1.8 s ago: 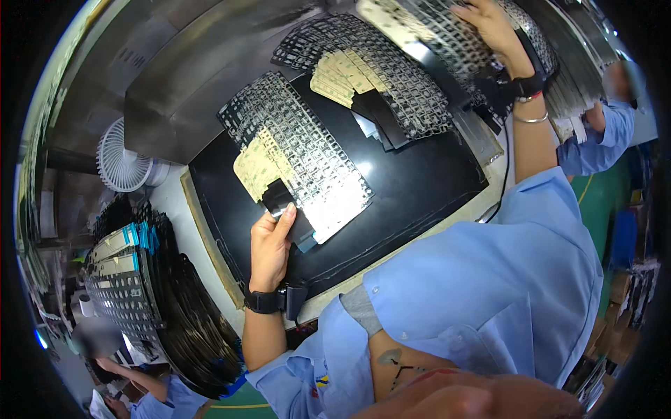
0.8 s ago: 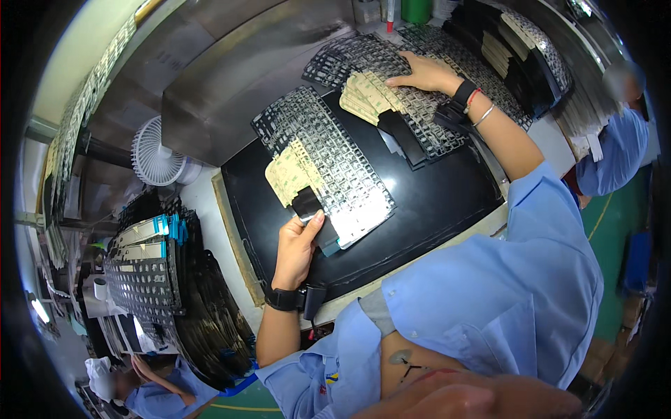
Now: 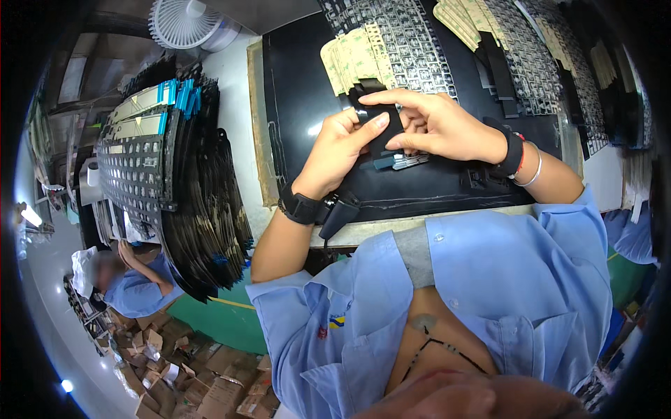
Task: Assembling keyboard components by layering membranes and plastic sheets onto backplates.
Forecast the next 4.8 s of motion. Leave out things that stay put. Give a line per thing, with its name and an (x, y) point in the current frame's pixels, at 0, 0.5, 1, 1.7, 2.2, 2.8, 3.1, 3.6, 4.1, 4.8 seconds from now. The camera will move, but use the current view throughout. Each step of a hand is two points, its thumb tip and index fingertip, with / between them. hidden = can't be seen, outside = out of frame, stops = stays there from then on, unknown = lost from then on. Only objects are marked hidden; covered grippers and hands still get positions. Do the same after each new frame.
bundle of keyboard membranes with yellow tabs: (398, 63) (401, 71) (402, 70) (401, 68) (400, 69) (400, 68) (400, 68) (402, 68) (400, 66) (418, 95)
left hand: (383, 122)/(390, 120) (381, 119)/(386, 120) (380, 121)/(386, 126) (384, 123)/(388, 125) (383, 118)/(387, 124) (378, 117)/(383, 127) (382, 124)/(388, 125) (377, 121)/(382, 131) (372, 111)/(387, 114) (365, 126)/(385, 130)
right hand: (393, 147)/(368, 103) (392, 135)/(369, 113) (394, 131)/(370, 111) (395, 135)/(372, 115) (399, 136)/(371, 108) (395, 143)/(368, 109) (404, 137)/(371, 110) (405, 137)/(371, 115) (398, 143)/(379, 126) (436, 75)/(415, 64)

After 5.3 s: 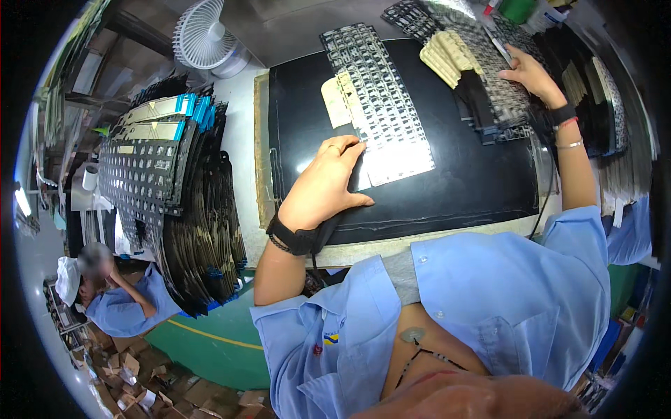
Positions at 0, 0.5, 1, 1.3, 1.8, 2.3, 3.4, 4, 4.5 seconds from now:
bundle of keyboard membranes with yellow tabs: (380, 105) (375, 93) (372, 95) (380, 95) (382, 97) (385, 97) (417, 121) (494, 93) (494, 93)
left hand: (366, 198)/(364, 145) (357, 159)/(360, 127) (344, 141)/(325, 111) (350, 132)/(327, 115) (364, 141)/(366, 147) (367, 144)/(364, 158) (403, 191)/(399, 194) (194, 258)/(173, 228) (142, 208)/(134, 196)
right hand: (504, 63)/(506, 40) (373, 129)/(357, 119) (367, 148)/(350, 120) (368, 167)/(348, 121) (373, 161)/(348, 123) (371, 150)/(347, 132) (441, 95)/(427, 72) (536, 54)/(534, 34) (182, 129)/(167, 100)

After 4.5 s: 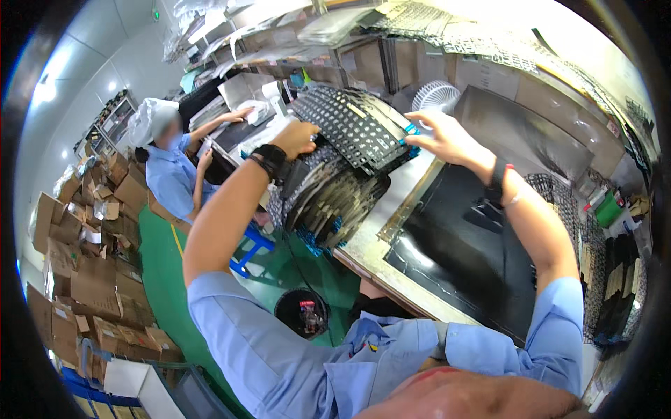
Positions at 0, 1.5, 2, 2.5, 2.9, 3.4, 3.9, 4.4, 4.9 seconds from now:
right hand: (408, 141)/(408, 118) (350, 274)/(346, 236) (320, 339)/(294, 332) (510, 355)/(501, 351) (503, 349)/(494, 346) (507, 337)/(498, 332) (509, 380)/(503, 372) (556, 303)/(550, 287) (375, 102)/(383, 87)

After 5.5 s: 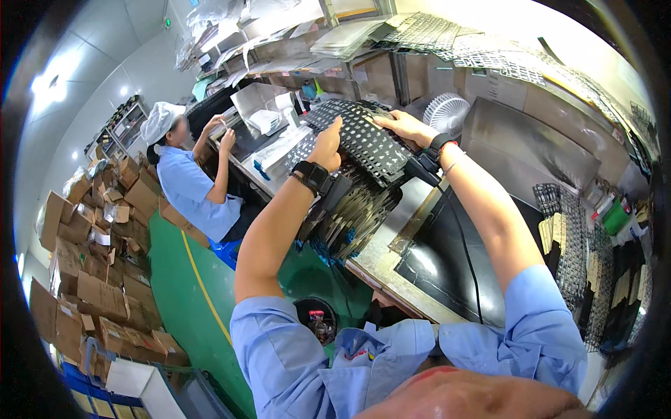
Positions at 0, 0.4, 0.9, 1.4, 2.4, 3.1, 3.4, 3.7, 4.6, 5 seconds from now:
stack of black perforated sheets with blue tabs: (362, 141) (351, 141) (344, 116) (367, 191) (472, 246) (466, 259) (464, 255) (465, 269) (481, 253) (470, 273)
left hand: (324, 126)/(335, 127) (336, 119)/(343, 123) (308, 99)/(317, 100) (293, 160)/(328, 150) (281, 237)/(270, 223) (371, 297)/(334, 228) (430, 283)/(379, 232) (432, 284)/(414, 226) (444, 272)/(417, 215) (419, 293)/(407, 240)
right hand: (359, 122)/(369, 126) (364, 118)/(368, 121) (414, 96)/(405, 100) (433, 165)/(435, 102) (518, 270)/(520, 227) (517, 274)/(520, 229) (512, 280)/(514, 232) (516, 286)/(525, 231) (539, 271)/(557, 229) (536, 288)/(553, 243)

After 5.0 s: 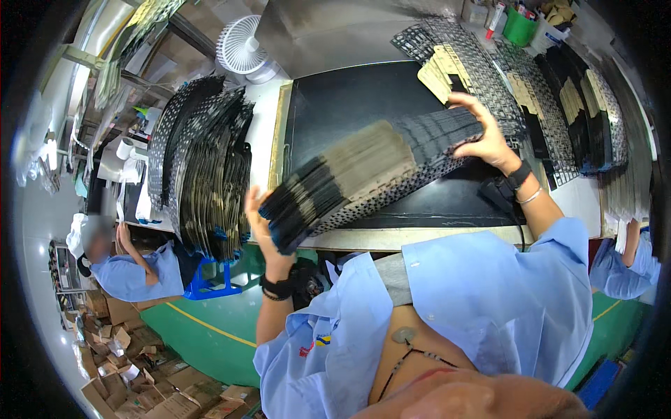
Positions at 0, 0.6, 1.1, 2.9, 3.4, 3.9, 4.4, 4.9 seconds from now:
stack of black perforated sheets with blue tabs: (369, 173) (364, 170) (372, 181) (355, 163) (348, 157) (343, 162) (371, 195) (374, 207)
left hand: (325, 226)/(276, 186) (320, 226)/(310, 216) (292, 225)/(279, 204) (301, 228)/(294, 202) (302, 219)/(310, 202) (299, 232)/(309, 203) (350, 236)/(317, 192) (364, 260)/(335, 216)
right hand: (454, 155)/(450, 95) (445, 157)/(456, 91) (452, 172)/(443, 89) (443, 156)/(426, 112) (410, 99)/(402, 83) (388, 101)/(386, 98) (426, 147)/(425, 102) (433, 159)/(432, 120)

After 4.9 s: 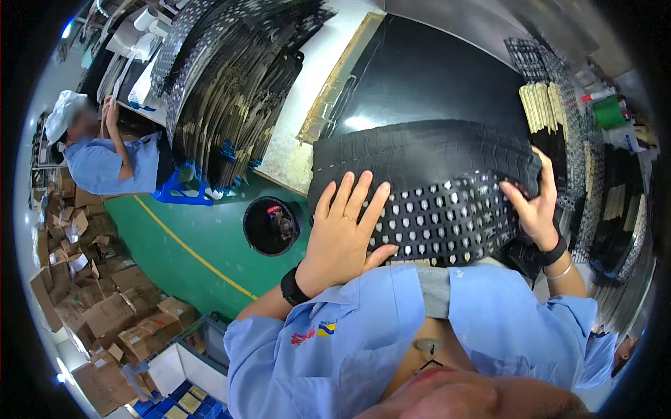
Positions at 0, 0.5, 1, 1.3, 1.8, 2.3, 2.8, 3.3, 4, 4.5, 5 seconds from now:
stack of black perforated sheets with blue tabs: (428, 194) (426, 190) (435, 174) (434, 174) (430, 180) (431, 178) (422, 174) (423, 176) (430, 180) (446, 212) (391, 152)
left hand: (389, 245)/(383, 184) (395, 243)/(386, 186) (408, 245)/(407, 192) (382, 243)/(390, 213) (342, 242)/(374, 227) (343, 243)/(374, 229) (358, 238)/(374, 235) (358, 239)/(376, 225) (352, 228)/(374, 221) (351, 225)/(366, 217) (287, 154)/(300, 138)
right hand: (504, 178)/(522, 141) (504, 168)/(516, 124) (515, 160)/(536, 118) (512, 160)/(530, 124) (514, 159)/(530, 125) (510, 153)/(512, 101) (433, 160)/(431, 110) (433, 167)/(430, 114) (427, 167)/(432, 109) (425, 223)/(425, 154) (489, 220)/(498, 116)

